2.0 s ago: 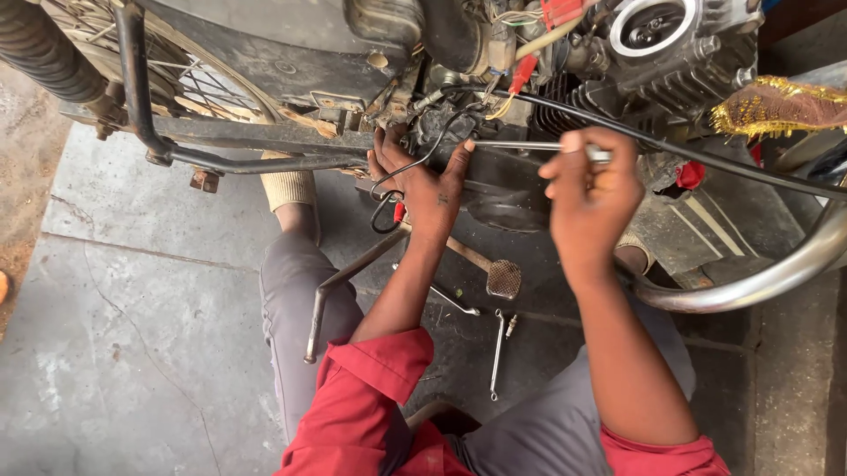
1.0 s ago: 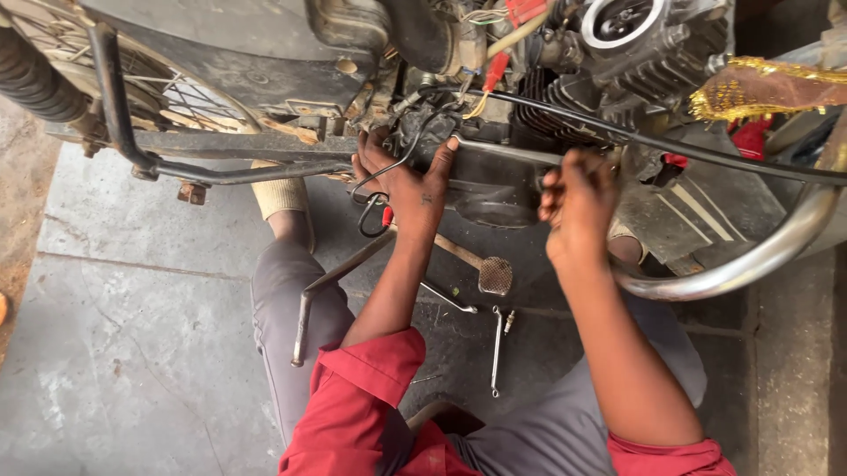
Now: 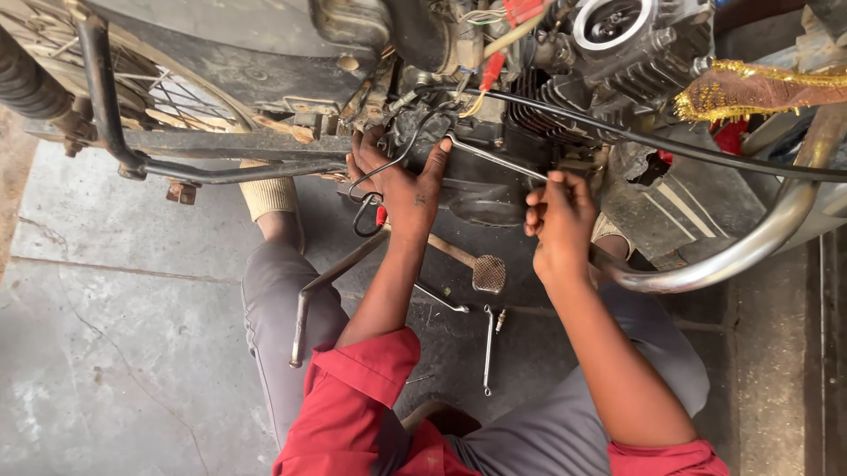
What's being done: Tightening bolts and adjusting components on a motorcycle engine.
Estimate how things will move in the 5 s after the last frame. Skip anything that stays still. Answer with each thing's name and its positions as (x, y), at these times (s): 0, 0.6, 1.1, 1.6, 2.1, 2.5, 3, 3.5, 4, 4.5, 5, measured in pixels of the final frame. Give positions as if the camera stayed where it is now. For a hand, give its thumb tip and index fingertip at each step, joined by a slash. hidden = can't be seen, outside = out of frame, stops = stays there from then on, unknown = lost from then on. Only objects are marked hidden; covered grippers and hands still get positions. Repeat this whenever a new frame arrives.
long silver ring spanner: (513, 165) (507, 142) (517, 165) (521, 145) (512, 157) (521, 146) (517, 151) (506, 147) (505, 147) (509, 160) (512, 158)
right hand: (553, 176)/(549, 179) (535, 140)/(542, 137) (568, 176)/(560, 179) (564, 141)/(563, 143) (554, 161)/(551, 161) (566, 142)/(567, 141) (560, 155)/(568, 144) (521, 149)/(537, 134) (524, 162)/(526, 143) (498, 179)/(530, 139) (532, 178)/(533, 160)

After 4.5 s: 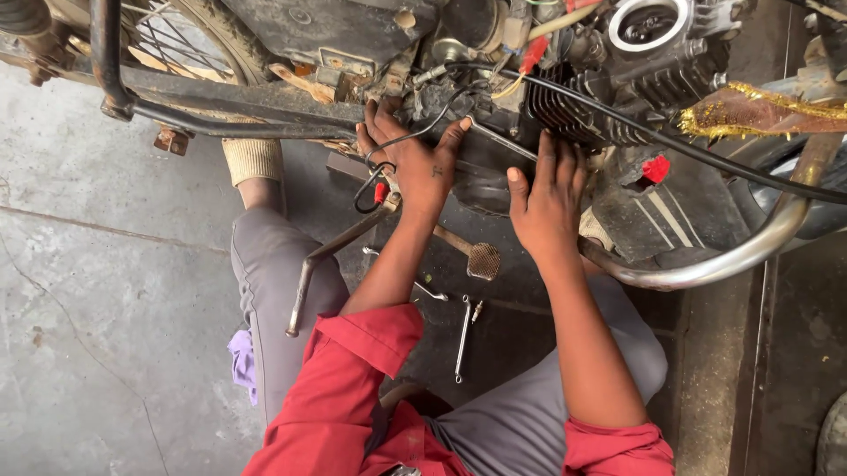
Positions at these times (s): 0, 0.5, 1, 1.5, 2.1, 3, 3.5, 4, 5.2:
long silver ring spanner: (523, 152) (529, 149) (528, 127) (529, 121) (536, 129) (539, 133) (535, 139) (532, 144) (545, 115)
left hand: (470, 123)/(391, 99) (470, 125)/(397, 100) (473, 124)/(391, 100) (469, 131)/(400, 104) (473, 123)/(397, 99) (476, 128)/(407, 92) (476, 131)/(408, 95) (479, 130)/(407, 97) (487, 117)/(403, 94)
right hand: (510, 170)/(547, 133) (546, 172)/(550, 153) (547, 140)/(551, 130) (546, 136)/(554, 121) (545, 132)/(565, 132) (546, 131)/(571, 144) (543, 138)/(563, 152) (547, 148)/(561, 154) (546, 123)/(589, 108)

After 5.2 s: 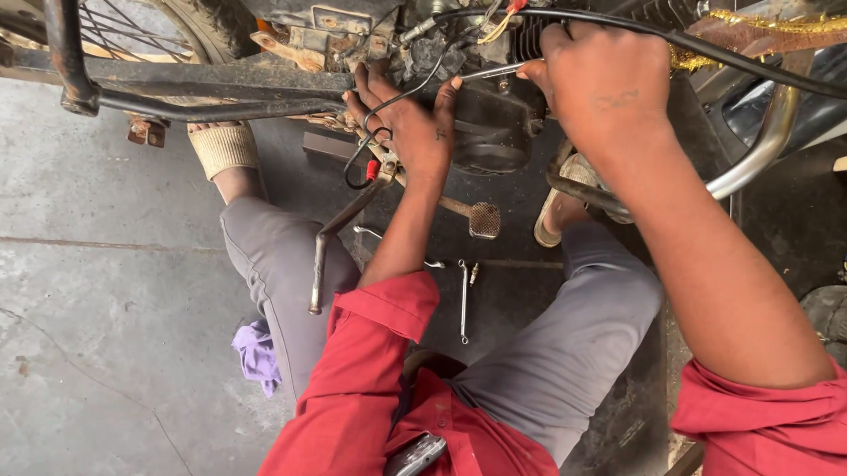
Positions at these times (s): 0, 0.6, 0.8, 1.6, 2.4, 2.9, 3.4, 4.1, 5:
long silver ring spanner: (523, 67) (532, 77) (532, 79) (536, 78) hidden hidden hidden hidden (524, 93)
left hand: (461, 79)/(373, 65) (458, 78)/(370, 66) (458, 78)/(371, 67) (455, 83)/(375, 68) (453, 93)/(380, 67) (447, 94)/(385, 76) (439, 97)/(395, 83) (444, 96)/(375, 69) (457, 106)/(364, 80)
right hand: (524, 75)/(564, 55) (582, 88)/(584, 74) (543, 97)/(567, 73) (568, 97)/(604, 73) (575, 138)/(601, 116) unknown

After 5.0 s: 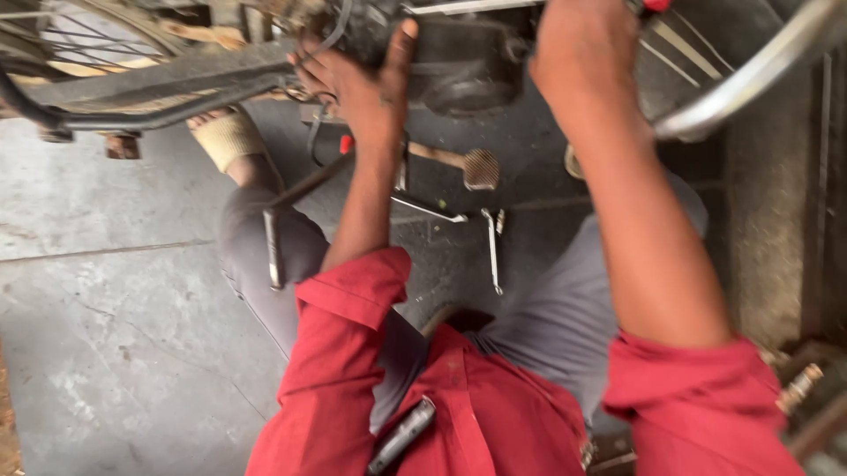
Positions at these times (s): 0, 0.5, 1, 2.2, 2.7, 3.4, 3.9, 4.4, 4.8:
long silver ring spanner: (487, 4) (499, 16) (496, 20) (533, 4) (542, 35) (533, 34) outside outside outside
left hand: (414, 39)/(309, 33) (449, 63)/(348, 45) (438, 67)/(420, 51) (458, 29)/(427, 25) (461, 28)/(433, 26) (456, 28)/(441, 14) (455, 38)/(457, 24) (460, 24)/(450, 7) (462, 20)/(457, 4)
right hand: (542, 49)/(563, 15) (517, 26)/outside (532, 20)/(541, 9) (593, 10)/outside (528, 74)/outside (543, 46)/(560, 10) outside outside outside

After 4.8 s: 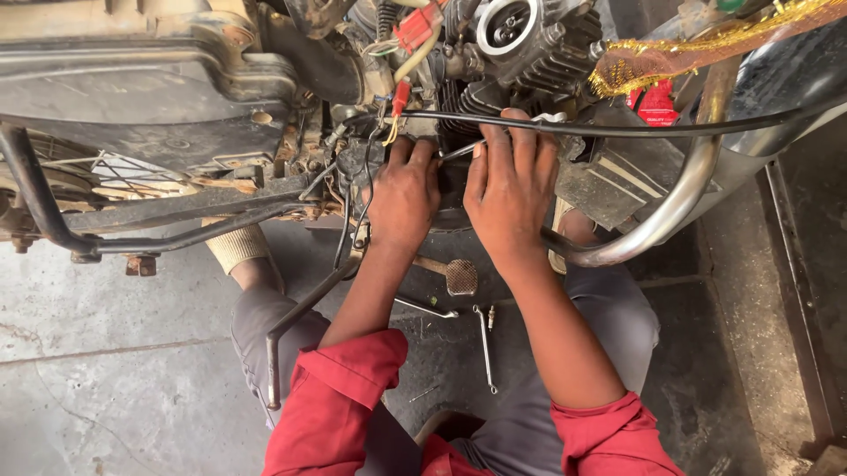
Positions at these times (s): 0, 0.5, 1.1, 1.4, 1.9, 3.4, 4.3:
long silver ring spanner: (492, 140) (489, 142) (495, 143) (490, 154) (497, 149) hidden (500, 172)
left hand: (434, 163)/(429, 152) (421, 183)/(434, 151) (430, 171)/(420, 164) (434, 173)/(424, 162) (434, 172)/(424, 160) (422, 181)/(412, 188) (426, 174)/(428, 161)
right hand: (480, 152)/(487, 124) (510, 164)/(507, 119) (492, 175)/(544, 114) (476, 161)/(545, 148) (547, 174)/(551, 168) (522, 182)/(530, 192) (591, 233)/(601, 212)

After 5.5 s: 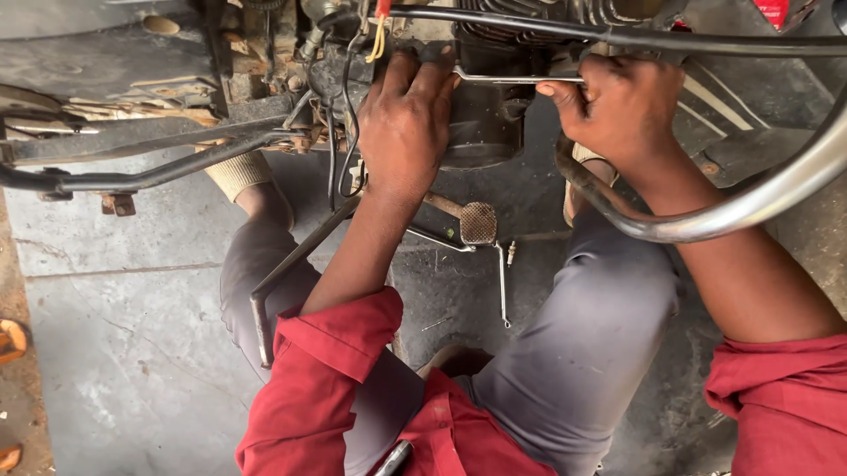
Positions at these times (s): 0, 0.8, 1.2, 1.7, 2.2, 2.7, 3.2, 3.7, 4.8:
long silver ring spanner: (529, 79) (541, 77) (537, 64) (541, 68) (525, 76) (528, 75) (533, 75) (530, 66) (462, 64)
left hand: (453, 79)/(446, 55) (456, 79)/(443, 62) (453, 78)/(444, 63) (454, 78)/(446, 65) (447, 83)/(438, 72) (448, 83)/(441, 69) (453, 83)/(443, 74) (425, 80)/(398, 53) (379, 104)/(377, 60)
right hand: (547, 90)/(597, 103) (552, 99)/(606, 96) (551, 78)/(626, 66) (556, 76)/(598, 64) (535, 83)/(586, 79) (534, 86)/(588, 83) (533, 83)/(588, 83) (534, 78)/(590, 76) (462, 82)/(519, 62)

